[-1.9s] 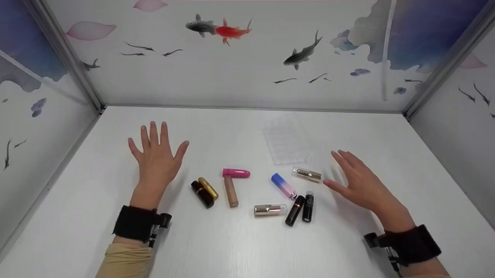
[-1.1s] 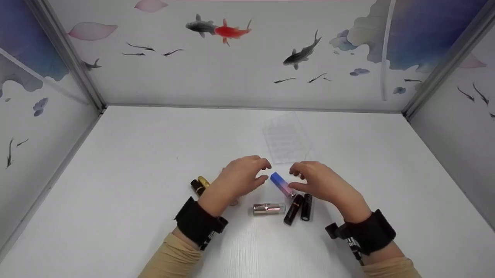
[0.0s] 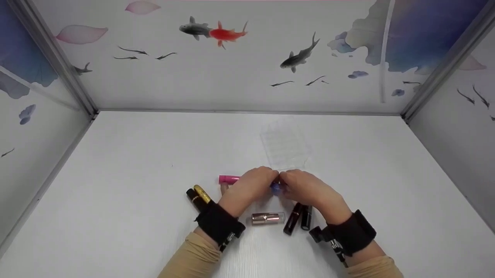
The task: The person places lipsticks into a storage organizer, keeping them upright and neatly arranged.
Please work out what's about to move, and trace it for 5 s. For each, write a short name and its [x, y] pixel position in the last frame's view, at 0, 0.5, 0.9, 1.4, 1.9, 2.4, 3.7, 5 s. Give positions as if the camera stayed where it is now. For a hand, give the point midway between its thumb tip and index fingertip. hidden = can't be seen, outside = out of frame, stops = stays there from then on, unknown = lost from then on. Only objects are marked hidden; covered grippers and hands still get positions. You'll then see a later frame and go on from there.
blue and pink gradient lipstick: [279, 188] [287, 163] [297, 148] [306, 141] [306, 144] [306, 146] [305, 150] [304, 150]
left hand: [275, 183] [284, 165] [294, 152] [303, 149] [304, 154] [303, 159] [302, 163] [300, 172]
right hand: [289, 189] [292, 164] [304, 144] [310, 136] [310, 139] [309, 141] [307, 144] [313, 171]

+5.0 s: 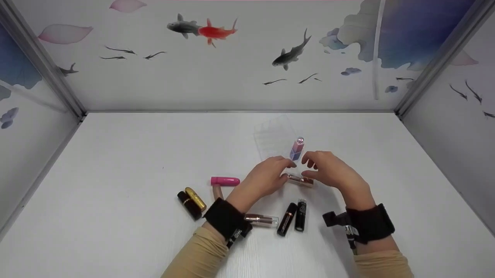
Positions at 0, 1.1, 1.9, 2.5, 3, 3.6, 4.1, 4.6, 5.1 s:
gold lipstick with clear cap: [299, 180] [294, 176] [295, 165] [296, 144] [294, 136] [294, 138] [293, 142] [292, 145] [291, 147]
left hand: [293, 172] [289, 178] [286, 166] [287, 149] [288, 144] [293, 144] [292, 147] [292, 149] [291, 151]
right hand: [307, 170] [297, 180] [296, 168] [298, 144] [299, 135] [301, 136] [300, 137] [298, 139] [296, 141]

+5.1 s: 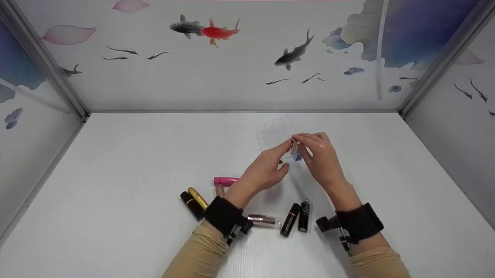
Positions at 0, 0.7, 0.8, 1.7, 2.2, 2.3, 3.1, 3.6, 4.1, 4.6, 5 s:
black lipstick with gold band: [290, 219] [290, 219] [290, 219] [290, 219] [290, 219] [290, 219] [290, 219] [290, 220] [289, 210] [289, 172] [288, 158]
left hand: [294, 151] [293, 154] [294, 154] [293, 156] [290, 154] [289, 154] [288, 188] [292, 217] [290, 211] [292, 175] [293, 158]
right hand: [299, 141] [298, 143] [298, 144] [298, 147] [299, 146] [299, 145] [302, 172] [303, 200] [300, 199] [299, 169] [298, 154]

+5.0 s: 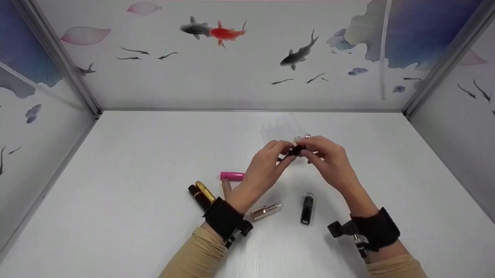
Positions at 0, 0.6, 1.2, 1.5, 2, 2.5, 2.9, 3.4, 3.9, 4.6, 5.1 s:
black lipstick with gold band: [292, 153] [295, 133] [293, 130] [293, 133] [293, 135] [293, 138] stops
left hand: [297, 154] [297, 135] [291, 138] [290, 143] [291, 144] [291, 148] [293, 150] [293, 153] [294, 152] [299, 159] [307, 187]
right hand: [302, 149] [303, 128] [300, 128] [298, 131] [299, 132] [297, 134] [296, 137] [296, 140] [297, 140] [306, 147] [313, 180]

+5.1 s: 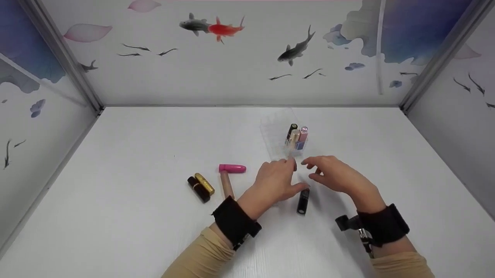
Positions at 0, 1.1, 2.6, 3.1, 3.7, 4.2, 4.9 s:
black lipstick with clear cap: [303, 200] [302, 190] [293, 163] [295, 146] [297, 125] [298, 117] [302, 119]
left hand: [303, 178] [301, 195] [295, 166] [299, 146] [300, 128] [299, 122] [301, 126]
right hand: [309, 172] [309, 188] [303, 163] [305, 143] [308, 120] [309, 112] [312, 115]

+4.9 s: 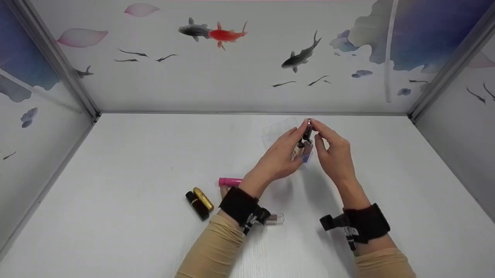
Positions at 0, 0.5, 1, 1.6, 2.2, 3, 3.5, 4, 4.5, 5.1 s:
black lipstick with clear cap: [307, 132] [306, 135] [306, 139] stops
left hand: [306, 140] [305, 144] [305, 145] [303, 147] [304, 149] [291, 152] [270, 187] [260, 207] [258, 217] [255, 217]
right hand: [318, 129] [317, 133] [316, 138] [314, 140] [311, 142] [310, 143] [288, 184] [281, 211] [281, 216] [281, 216]

